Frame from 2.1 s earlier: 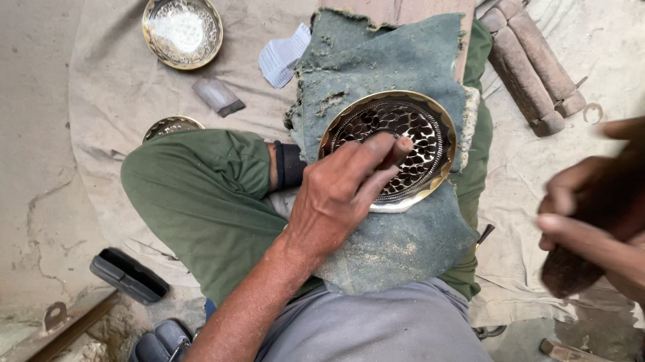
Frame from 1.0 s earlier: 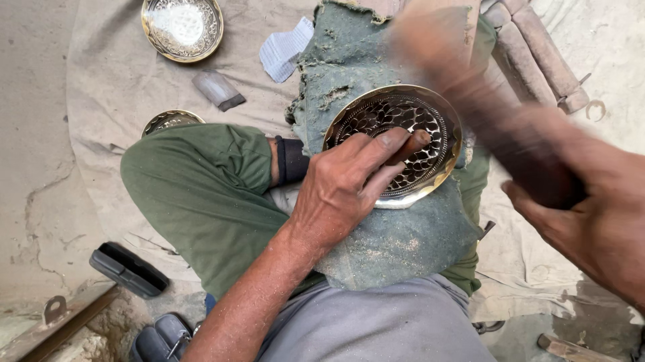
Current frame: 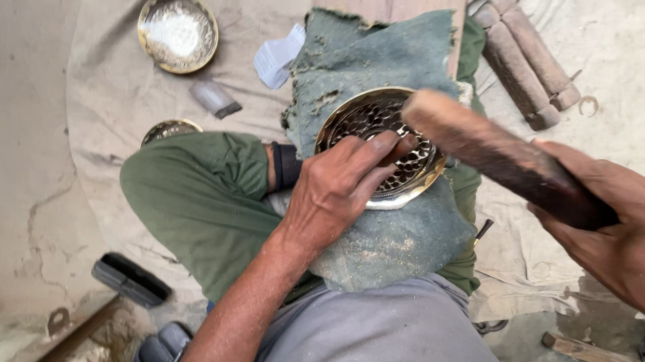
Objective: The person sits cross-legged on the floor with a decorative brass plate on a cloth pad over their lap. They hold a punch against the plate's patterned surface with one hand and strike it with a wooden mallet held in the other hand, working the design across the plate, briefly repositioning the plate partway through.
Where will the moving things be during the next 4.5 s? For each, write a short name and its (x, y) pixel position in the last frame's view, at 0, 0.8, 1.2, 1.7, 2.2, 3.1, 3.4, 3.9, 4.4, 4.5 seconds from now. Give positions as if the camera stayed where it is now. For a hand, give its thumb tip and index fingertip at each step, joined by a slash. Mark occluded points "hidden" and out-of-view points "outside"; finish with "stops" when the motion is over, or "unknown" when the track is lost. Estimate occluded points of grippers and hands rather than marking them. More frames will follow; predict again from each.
wooden mallet: (509, 159) (509, 168) (512, 167) (517, 171) (626, 183) (516, 183) (513, 184) (538, 177) (557, 141) (533, 149)
small engraving punch: (400, 150) (398, 153) (401, 149) (402, 152) (409, 149) (414, 159) (416, 157) (416, 159) (398, 156) (400, 153)
left hand: (392, 170)/(396, 134) (388, 171)/(394, 130) (391, 174)/(396, 132) (391, 171)/(398, 133) (392, 168)/(402, 127) (394, 179)/(409, 141) (397, 175)/(414, 139) (404, 179)/(417, 139) (388, 180)/(395, 136) (385, 178)/(395, 138)
right hand: (529, 210)/(539, 152) (537, 209)/(539, 163) (535, 210)/(549, 173) (546, 209)/(560, 180) (557, 220)/(581, 221) (520, 245)/(546, 225) (519, 244)/(545, 214) (512, 243)/(540, 227) (516, 224)/(532, 197) (537, 201)/(554, 174)

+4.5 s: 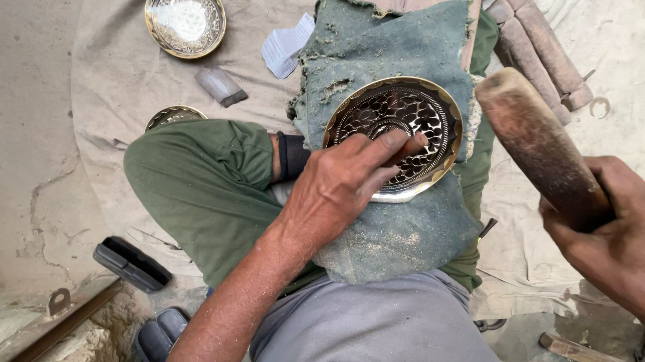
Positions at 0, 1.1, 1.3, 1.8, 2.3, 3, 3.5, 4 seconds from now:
wooden mallet: (541, 149) (513, 173) (511, 177) (537, 149) (502, 142) (621, 86) (583, 96) (510, 153)
small engraving punch: (407, 148) (414, 157) (415, 159) (400, 139) (389, 141) (392, 141) (400, 141) (404, 145)
left hand: (390, 172)/(403, 131) (394, 180)/(409, 139) (394, 181)/(411, 143) (399, 159)/(400, 118) (392, 159)/(385, 119) (393, 156)/(391, 119) (397, 160)/(400, 121) (398, 164)/(404, 124)
right hand: (543, 201)/(562, 175) (557, 212)/(544, 171) (564, 223)/(557, 187) (554, 202)/(567, 171) (567, 184)/(555, 136) (562, 178)/(558, 136) (572, 188)/(564, 144) (570, 189)/(559, 162)

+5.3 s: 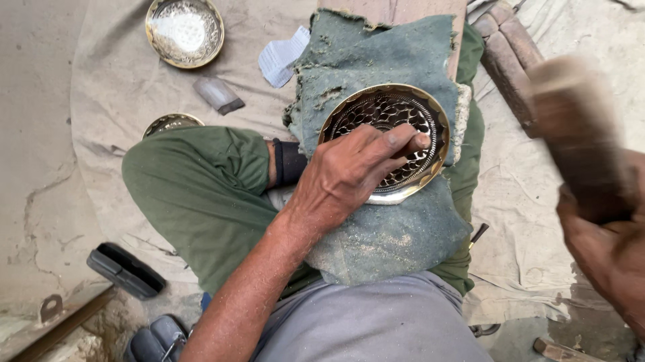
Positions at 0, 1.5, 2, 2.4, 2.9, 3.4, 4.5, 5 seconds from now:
wooden mallet: (582, 141) (555, 151) (507, 164) (498, 156) (532, 134) (594, 131) (596, 203) (546, 173)
right hand: (565, 204)/(556, 184) (538, 194)/(565, 159) (536, 196)/(547, 172) (536, 191)/(546, 164) (529, 185)/(548, 158) (536, 187)/(535, 159) (539, 200)/(578, 159) (511, 241)/(536, 170)

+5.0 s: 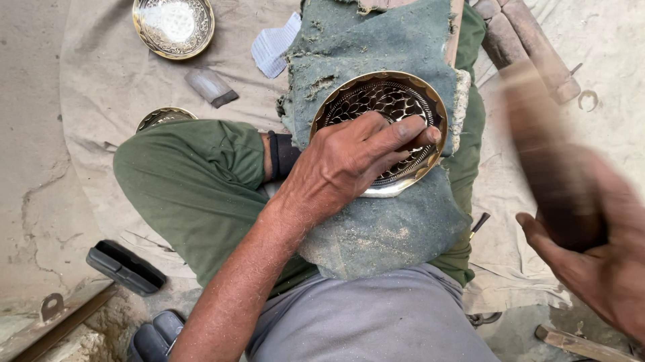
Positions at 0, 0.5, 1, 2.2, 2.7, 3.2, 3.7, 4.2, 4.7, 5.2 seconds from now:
wooden mallet: (549, 161) (518, 175) (599, 196) (543, 194) (547, 221) (433, 160) (438, 194) (443, 227) (469, 220) (481, 210)
small engraving punch: (419, 140) (423, 145) (410, 139) (430, 155) (374, 141) (341, 208) (323, 212) (300, 217) (229, 182) (263, 191)
left hand: (401, 153)/(422, 117) (402, 152)/(433, 125) (403, 159)/(415, 126) (408, 160)/(434, 141) (378, 162)/(381, 112) (353, 196)/(350, 176) (345, 177)/(344, 170) (289, 212)/(306, 182) (226, 191)/(227, 169) (275, 193)/(269, 172)
right hand: (513, 231)/(539, 158) (514, 231)/(543, 161) (518, 226)/(544, 206) (502, 242)/(521, 223) (483, 234)/(497, 218) (428, 193)/(436, 178) (406, 137)/(418, 104) (470, 167)/(479, 141) (455, 232)/(482, 188) (476, 206)/(479, 182)

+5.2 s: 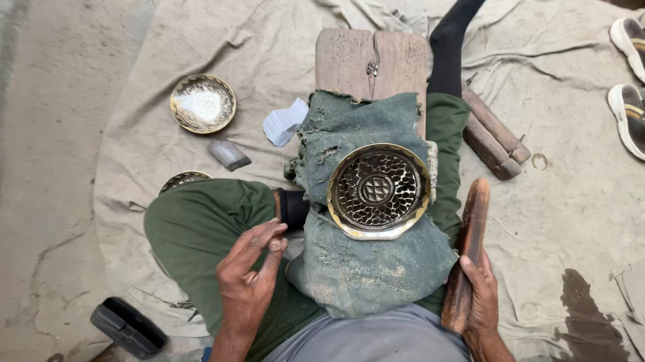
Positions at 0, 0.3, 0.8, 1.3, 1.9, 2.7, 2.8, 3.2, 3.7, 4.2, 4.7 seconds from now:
wooden mallet: (467, 255) (475, 266) (463, 263) (510, 234) (490, 202) (494, 185) (467, 220) (470, 225) (472, 209) (505, 179) (475, 220)
small engraving punch: (272, 241) (303, 231) (333, 228) (362, 214) (369, 206) (384, 210) (383, 209) (380, 210) (382, 210) stops
left hand: (282, 243)/(278, 224) (322, 245)/(315, 230) (348, 243)/(336, 212) (368, 233)/(364, 204) (374, 224)/(368, 195) (377, 232)/(375, 197) (377, 231)/(377, 194) (377, 230)/(374, 197) (375, 231)/(374, 196) (376, 229)/(374, 197) (379, 231)/(379, 198)
right hand: (463, 254)/(463, 232) (479, 263)/(474, 248) (469, 263)/(462, 250) (490, 269)/(506, 239) (502, 248)/(506, 221) (506, 235)/(501, 219) (505, 235)/(502, 219) (510, 240)/(501, 226) (503, 231)/(502, 218) (506, 233)/(505, 222) (511, 249)/(509, 234)

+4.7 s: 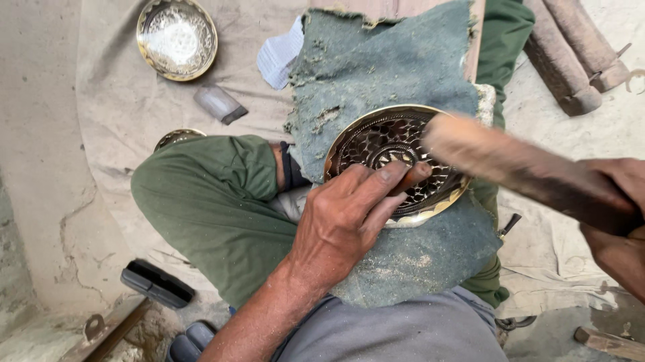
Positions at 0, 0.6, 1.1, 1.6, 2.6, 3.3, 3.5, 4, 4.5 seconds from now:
wooden mallet: (529, 171) (537, 172) (545, 168) (553, 162) (547, 163) (566, 151) (526, 179) (602, 144) (568, 152)
small engraving punch: (411, 178) (412, 180) (413, 179) (412, 177) (413, 174) (414, 175) (415, 184) (409, 165) (404, 165)
left hand: (402, 202)/(403, 163) (402, 202)/(404, 163) (401, 201)/(406, 161) (401, 202)/(408, 163) (401, 200)/(411, 161) (399, 201)/(410, 164) (401, 203)/(413, 165) (408, 184)/(406, 146) (405, 182)/(402, 146)
right hand: (571, 204)/(571, 186) (572, 211)/(572, 193) (570, 211)/(572, 192) (571, 213)/(573, 195) (569, 216)/(572, 197) (571, 211)/(576, 186) (561, 218)/(573, 200) (569, 237)/(589, 211) (580, 223)/(582, 165)

